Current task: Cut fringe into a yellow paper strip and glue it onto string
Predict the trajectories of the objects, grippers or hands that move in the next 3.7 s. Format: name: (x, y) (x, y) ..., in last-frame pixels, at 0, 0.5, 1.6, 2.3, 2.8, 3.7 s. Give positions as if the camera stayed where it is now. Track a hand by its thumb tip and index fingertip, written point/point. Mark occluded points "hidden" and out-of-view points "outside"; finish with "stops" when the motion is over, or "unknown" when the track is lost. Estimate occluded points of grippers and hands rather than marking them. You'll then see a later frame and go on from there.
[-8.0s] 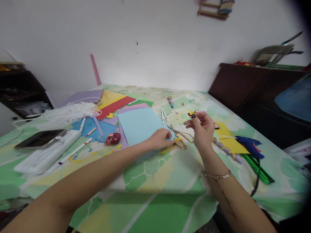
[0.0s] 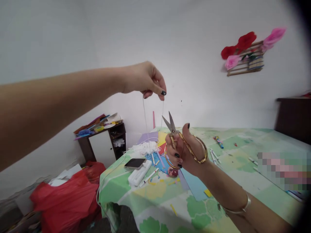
gold-handled scissors: (178, 137) (183, 131) (205, 154) (200, 166) (183, 168) (170, 153)
length of white string: (163, 109) (147, 134) (164, 180) (165, 182) (171, 152) (173, 147)
left hand: (163, 94)/(164, 94) (163, 114)/(164, 115) (151, 123)/(151, 122) (165, 178)/(164, 174) (167, 149)/(164, 148) (168, 145)/(166, 145)
right hand: (186, 121)/(173, 144) (192, 114)/(178, 134) (204, 145)/(200, 155) (195, 160)/(195, 169) (183, 172)/(185, 172) (170, 156)/(175, 158)

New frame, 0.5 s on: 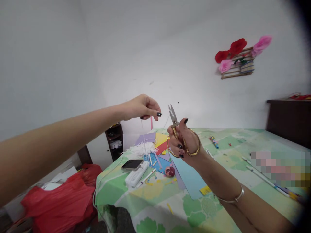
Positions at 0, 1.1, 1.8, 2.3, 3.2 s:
gold-handled scissors: (178, 131) (200, 153) (195, 165) (179, 168) (167, 153)
length of white string: (144, 135) (160, 179) (162, 181) (167, 152) (168, 147)
left hand: (159, 115)/(160, 116) (149, 124)/(148, 123) (162, 178)/(161, 175) (164, 149)/(161, 148) (165, 145)/(163, 145)
right hand: (185, 115)/(173, 134) (199, 145)/(195, 155) (191, 160)/(190, 168) (179, 171)/(181, 172) (167, 156)/(171, 158)

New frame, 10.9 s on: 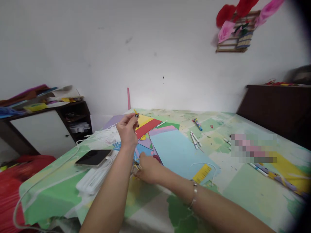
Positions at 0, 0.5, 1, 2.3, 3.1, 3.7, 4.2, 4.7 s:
gold-handled scissors: (164, 161) (199, 153) (206, 160) (211, 154) (208, 158) (204, 161) (203, 161) (214, 152)
small yellow paper piece: (137, 113) (176, 134) (186, 147) (189, 152) (189, 146) (184, 142) (185, 144) hidden
left hand: (137, 116)/(136, 114) (177, 137)/(177, 138) (188, 151)/(185, 149) (186, 154)/(188, 154) (189, 149)/(187, 149) (184, 144)/(182, 145) (186, 146)/(184, 146) (166, 142)/(167, 143)

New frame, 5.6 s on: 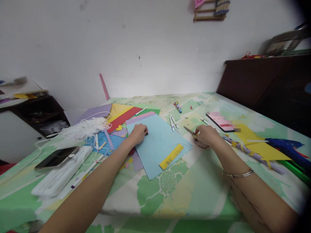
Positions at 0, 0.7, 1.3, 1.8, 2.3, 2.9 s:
gold-handled scissors: (195, 135) (196, 136) (186, 130) (176, 144) stops
left hand: (150, 132)/(149, 128) (150, 128)/(154, 126) (150, 128)/(150, 127) (157, 132)/(158, 132) stops
right hand: (198, 137)/(197, 134) (197, 140)/(199, 137) (181, 131)/(181, 126) (171, 151)/(171, 149) stops

